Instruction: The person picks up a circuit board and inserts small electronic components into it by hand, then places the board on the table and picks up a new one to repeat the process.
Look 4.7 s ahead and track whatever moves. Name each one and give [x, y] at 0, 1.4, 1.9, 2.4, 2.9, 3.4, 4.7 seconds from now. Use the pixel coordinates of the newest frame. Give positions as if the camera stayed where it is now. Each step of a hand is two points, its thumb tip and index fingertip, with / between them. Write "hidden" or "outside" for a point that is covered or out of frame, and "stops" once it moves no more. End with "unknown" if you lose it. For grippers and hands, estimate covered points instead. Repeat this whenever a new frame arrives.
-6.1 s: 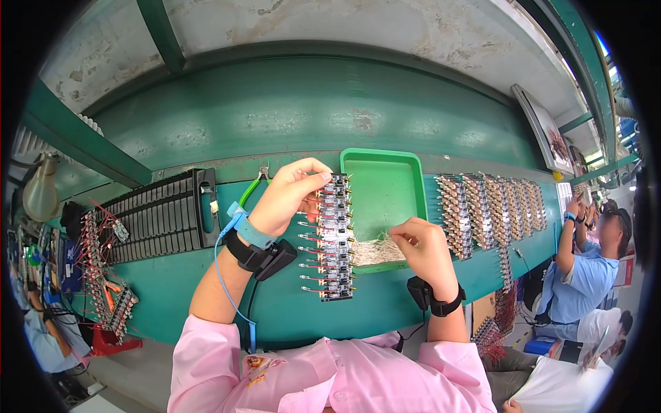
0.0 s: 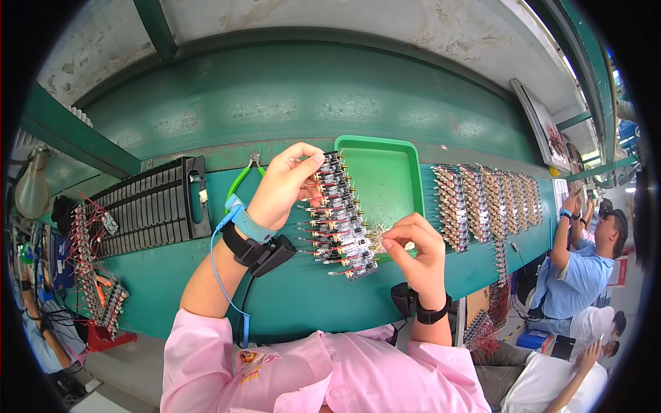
circuit board strip with red wires: [343, 215] [339, 213] [342, 212] [343, 216] [345, 219] [346, 224] [335, 201]
right hand: [386, 242]/[387, 237] [378, 255]/[380, 248] [386, 249]/[385, 244] [385, 249]/[386, 245] [381, 249]/[381, 244] [375, 250]/[378, 245] [386, 243]/[386, 239]

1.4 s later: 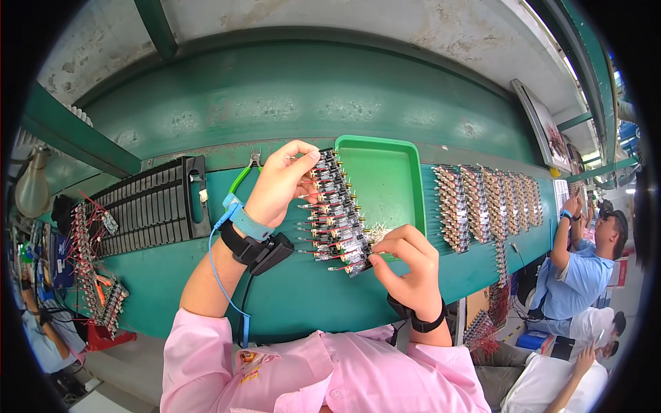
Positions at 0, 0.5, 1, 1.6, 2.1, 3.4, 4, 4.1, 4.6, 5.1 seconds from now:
circuit board strip with red wires: [340, 213] [342, 212] [344, 216] [345, 220] [347, 224] [336, 201] stops
right hand: [378, 255]/[380, 249] [386, 249]/[386, 245] [385, 249]/[386, 246] [381, 249]/[381, 244] [375, 250]/[378, 245] [386, 243]/[386, 240] [381, 245]/[383, 243] [380, 246]/[383, 244] [381, 246]/[384, 244] [386, 246]/[387, 245]

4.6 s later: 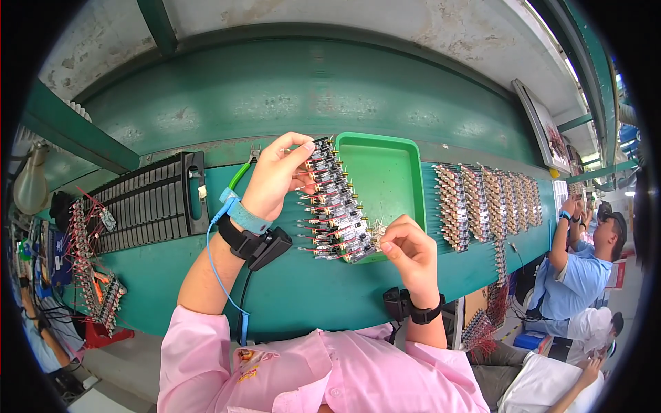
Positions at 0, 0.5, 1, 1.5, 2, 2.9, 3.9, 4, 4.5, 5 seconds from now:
circuit board strip with red wires: [339, 200] [337, 203] [340, 212] [351, 193] [358, 186] [487, 204] stops
left hand: [311, 145]/[315, 148] [312, 147]/[316, 152] [316, 154]/[320, 158] [308, 148]/[310, 149] [311, 150]/[313, 147] [295, 178]/[300, 148] [294, 183]/[295, 172] [296, 181]/[294, 171] [299, 190]/[292, 171] [304, 189]/[303, 176]
right hand: [381, 244]/[384, 242] [385, 245]/[387, 243] [379, 248]/[380, 245] [396, 237]/[393, 239] [390, 238]/[387, 246] [490, 247]/[486, 248] [483, 246]/[479, 247] [482, 246]/[478, 247] [447, 244]/[448, 243] [384, 241]/[380, 229]

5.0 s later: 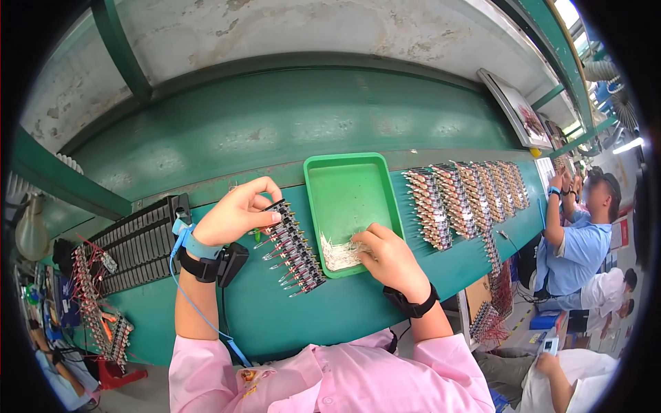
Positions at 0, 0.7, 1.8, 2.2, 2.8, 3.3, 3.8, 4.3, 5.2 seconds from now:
circuit board strip with red wires: [294, 247] [300, 252] [321, 269] [321, 273] [322, 274] [321, 282] [323, 276] stops
bunch of small white-leaded components: [356, 246] [351, 249] [344, 239] [346, 237] [345, 237] [349, 240] [349, 248] [348, 243] [349, 250]
left hand: [279, 216]/[277, 204] [304, 212]/[302, 206] [327, 233]/[324, 228] [330, 238]/[326, 233] [331, 239]/[328, 234] [334, 248]/[334, 242] [333, 236]/[330, 233] stops
right hand: [366, 252]/[360, 241] [359, 251]/[354, 245] [350, 242]/[351, 238] [353, 238]/[354, 236] [354, 237]/[352, 235] [354, 241]/[356, 237] [357, 248]/[356, 244] stops

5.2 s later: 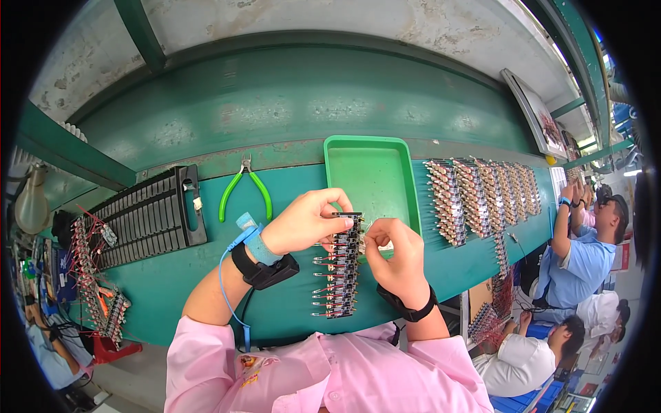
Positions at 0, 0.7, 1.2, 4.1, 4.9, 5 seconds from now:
left hand: [352, 221]/[347, 219] [352, 226]/[349, 220] [353, 226]/[350, 221] [354, 222]/[352, 220] [343, 209]/[340, 208] [343, 209]/[340, 207]

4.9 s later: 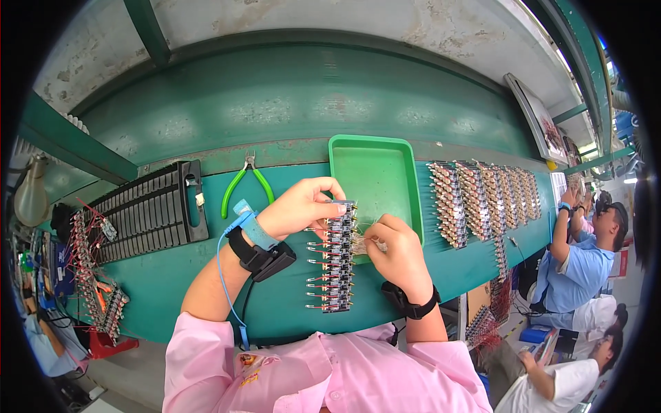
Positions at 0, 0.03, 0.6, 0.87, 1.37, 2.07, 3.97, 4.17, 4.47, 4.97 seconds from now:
right hand: [373, 241]/[373, 238] [373, 241]/[373, 238] [368, 245]/[369, 243] [372, 248]/[373, 246] [372, 249]/[373, 247] [368, 246]/[371, 244] [372, 254]/[373, 252] [372, 254]/[372, 252] [371, 253]/[371, 251] [367, 251]/[371, 246]

